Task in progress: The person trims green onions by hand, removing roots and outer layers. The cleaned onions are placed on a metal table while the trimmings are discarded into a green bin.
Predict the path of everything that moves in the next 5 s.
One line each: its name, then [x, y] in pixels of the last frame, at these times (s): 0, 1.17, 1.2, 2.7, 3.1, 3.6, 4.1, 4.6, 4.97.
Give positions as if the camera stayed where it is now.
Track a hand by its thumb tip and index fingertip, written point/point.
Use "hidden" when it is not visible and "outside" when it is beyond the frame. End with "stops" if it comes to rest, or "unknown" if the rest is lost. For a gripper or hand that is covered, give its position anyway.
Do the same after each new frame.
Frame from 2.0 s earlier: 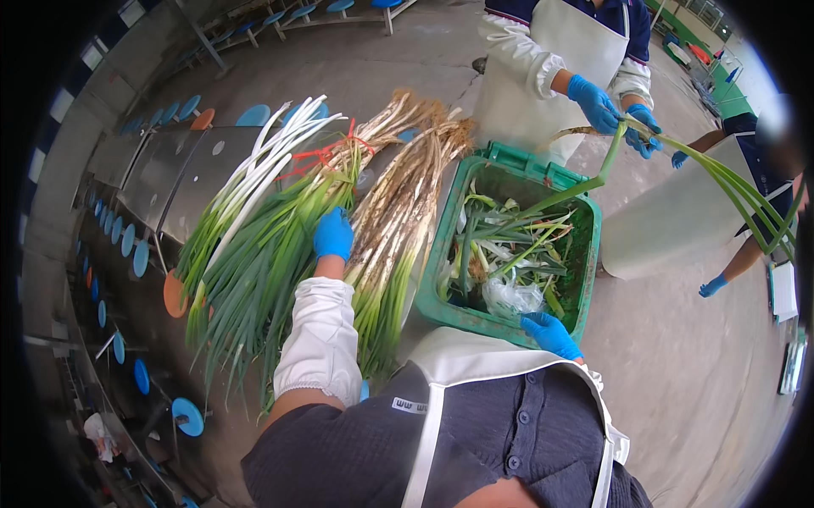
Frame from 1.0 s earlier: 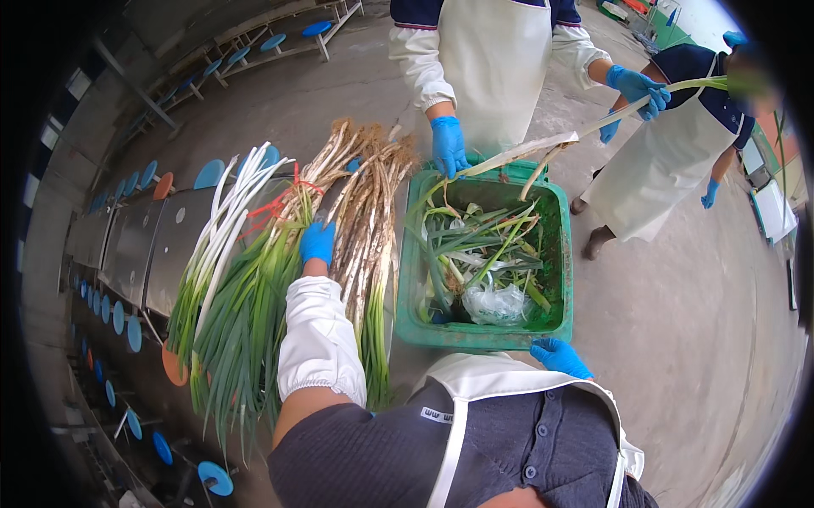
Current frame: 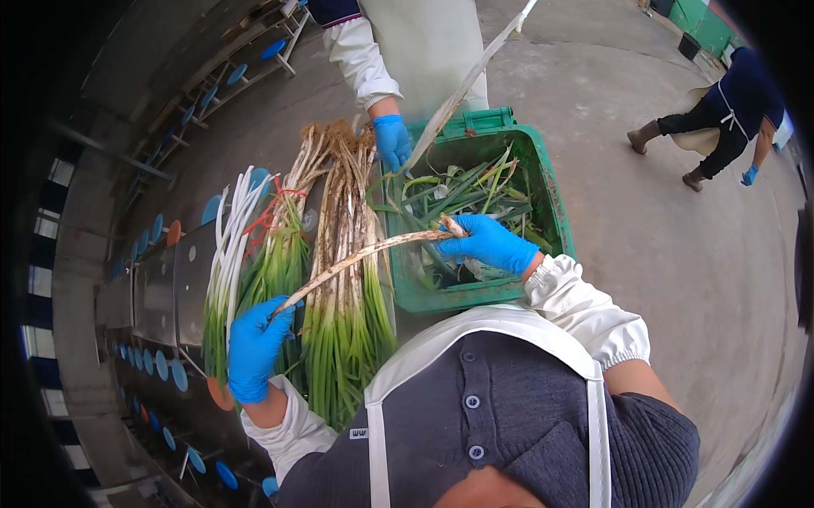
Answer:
slender green onion: [300, 293] [361, 260] [365, 252] [571, 143] [596, 144] [604, 161] [598, 167] [631, 162] [636, 148]
left hand: [288, 313]/[290, 301] [356, 267]/[356, 260] [355, 262]/[356, 255] [437, 239]/[432, 243] [492, 199]/[488, 194] [524, 191]/[529, 182] [503, 173]/[514, 175] [458, 235]/[458, 224] [530, 213]/[526, 179]
right hand: [444, 243]/[441, 236] [478, 237]/[470, 221] [472, 240]/[463, 220] [572, 136]/[555, 119] [612, 138]/[595, 121] [569, 165]/[561, 161] [577, 178]/[559, 161] [663, 147]/[646, 130] [664, 135]/[650, 119]

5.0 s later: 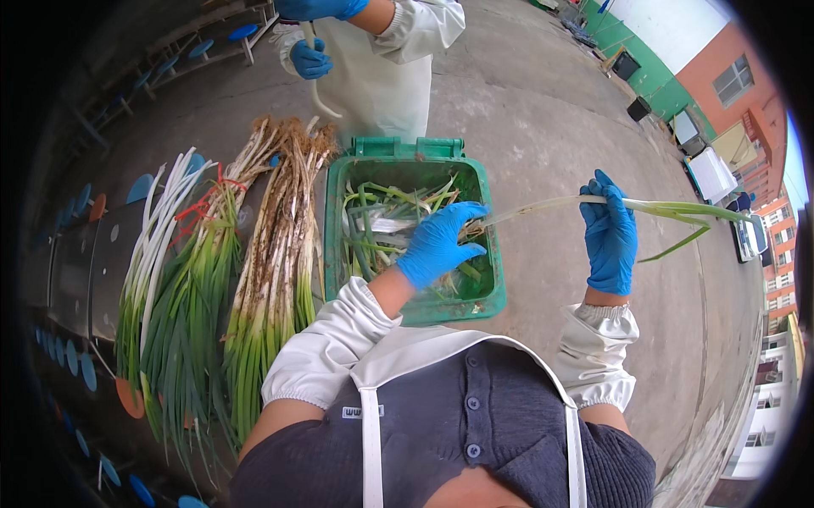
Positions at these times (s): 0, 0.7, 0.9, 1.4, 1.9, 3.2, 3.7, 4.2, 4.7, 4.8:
slender green onion: [588, 199] [560, 211] [570, 211] [584, 214] [568, 217] [572, 216] [546, 221] [551, 222] [541, 201] [544, 197]
left hand: [477, 244]/[478, 212] [415, 229]/[419, 224] [402, 237]/[407, 220] [493, 227]/[496, 214] [470, 210]/[474, 215] [472, 221]/[477, 227] [451, 224]/[454, 231] [444, 218]/[450, 233] [378, 209]/[381, 219] [372, 211]/[371, 224]
right hand: [615, 192]/[604, 178] [577, 206]/[566, 196] [588, 206]/[579, 198] [566, 206]/[559, 203] [566, 207]/[557, 203] [523, 214]/[512, 208] [517, 217]/[506, 209] [518, 216]/[510, 208] [564, 199]/[554, 187] [569, 198]/[559, 185]

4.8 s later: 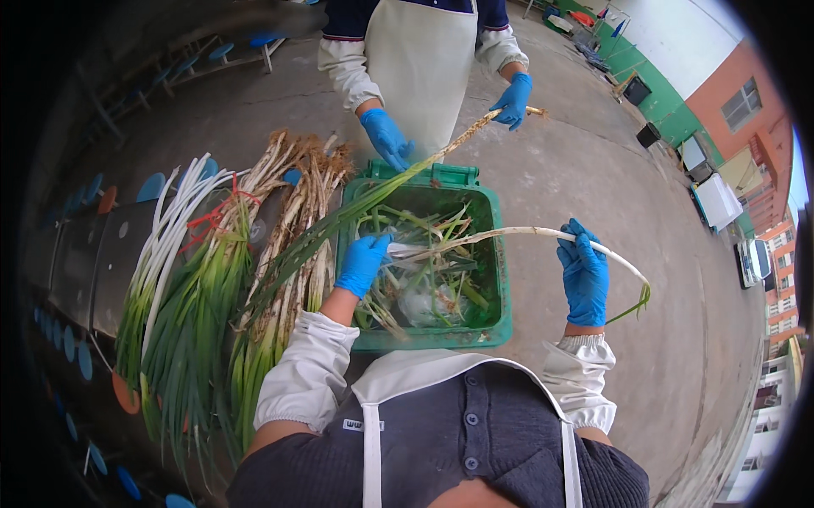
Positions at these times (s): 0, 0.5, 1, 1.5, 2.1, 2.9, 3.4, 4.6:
slender green onion: [560, 234] [571, 234] [568, 243] [567, 244] [568, 244] [558, 245] [555, 256] [556, 250]
left hand: [389, 238]/[387, 249] [459, 213]/[459, 210] [468, 237]/[471, 237] [464, 237]/[469, 244] [436, 255]/[445, 263] [469, 226]/[474, 219] [449, 236]/[457, 236] [433, 230]/[436, 237]
right hand: [584, 237]/[575, 223] [580, 231]/[573, 224] [565, 239]/[558, 229] [565, 240]/[558, 230] [575, 238]/[567, 231] [580, 245]/[573, 240] [566, 256]/[558, 250] [582, 255]/[576, 251]

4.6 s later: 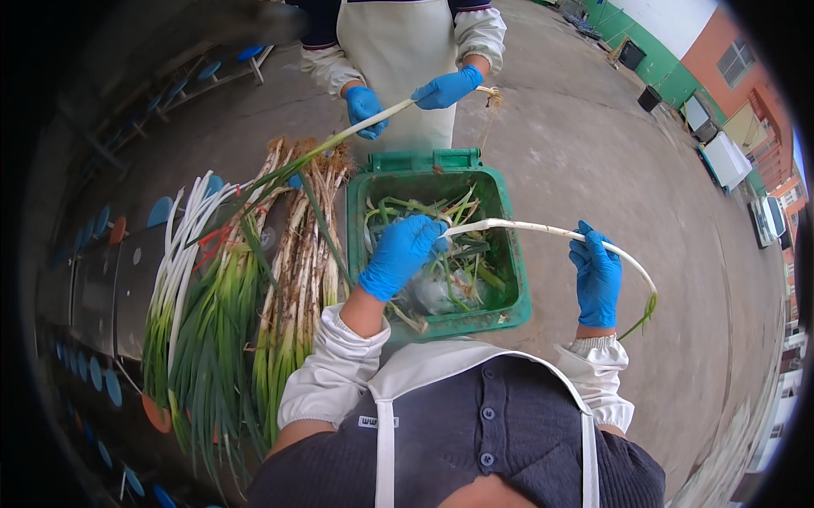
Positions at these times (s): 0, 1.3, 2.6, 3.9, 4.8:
slender green onion: [566, 234] [591, 239] [582, 239] [587, 233] [581, 232]
left hand: [439, 225]/[443, 231] [471, 254]/[469, 219] [469, 250]/[472, 255] [401, 236]/[396, 238] [436, 224]/[449, 256]
right hand: [593, 236]/[586, 232] [564, 236]/[555, 225] [566, 237]/[557, 228] [605, 233]/[598, 223] [605, 233]/[596, 222]

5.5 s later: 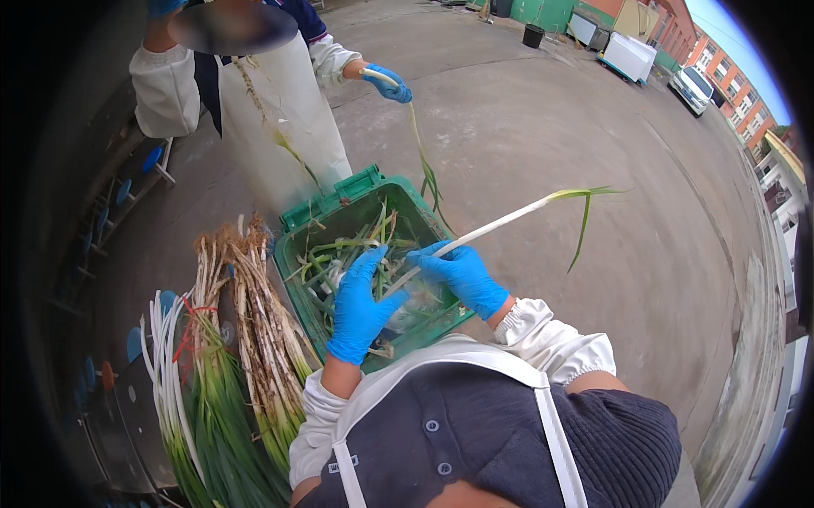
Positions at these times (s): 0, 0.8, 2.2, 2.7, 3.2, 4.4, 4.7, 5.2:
slender green onion: [483, 230] [426, 207] [434, 223] [559, 182] [547, 187] [490, 211] [492, 206] [545, 188]
left hand: [406, 291]/[384, 252] [436, 205]/[439, 199] [385, 250]/[401, 258] [311, 305]/[323, 302] [368, 253]/[373, 245] [397, 267]/[400, 272] [334, 273]/[339, 273] [333, 288]/[326, 273]
right hand: [423, 259]/[416, 255] [372, 289]/[363, 275] [438, 234]/[416, 229] [607, 162]/[595, 150] [591, 170]/[583, 162] [506, 195]/[491, 189] [559, 177]/[543, 167] [585, 168]/[575, 163]

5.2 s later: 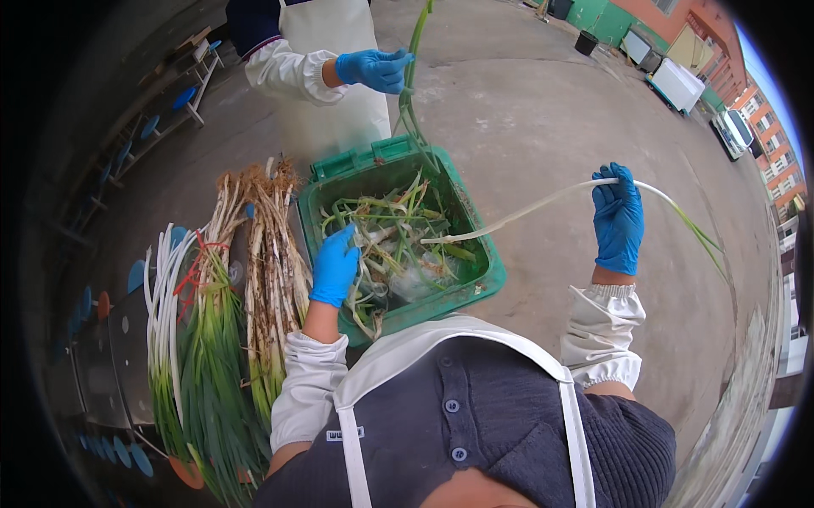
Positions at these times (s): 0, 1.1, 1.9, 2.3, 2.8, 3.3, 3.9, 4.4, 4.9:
slender green onion: [585, 185] [564, 193] [464, 204] [255, 227] [170, 390] hidden hidden hidden hidden
thick green onion with roots: hidden hidden hidden hidden hidden [273, 344] [287, 355] [356, 319] [334, 297]
left hand: [356, 244]/[352, 227] [362, 219]/[369, 216] [435, 237]/[432, 204] [265, 252]/[275, 235] [154, 383]/[160, 379] [288, 324]/[273, 323] [299, 364]/[294, 359] [373, 357]/[363, 343] [322, 301]/[314, 290]
right hand: [626, 175]/[617, 167] [602, 177]/[596, 172] [442, 223]/[435, 213] [401, 269]/[388, 240] [407, 269]/[391, 229] [423, 302]/[413, 281] [406, 305]/[395, 288] [397, 292]/[388, 288] [370, 299]/[350, 278]

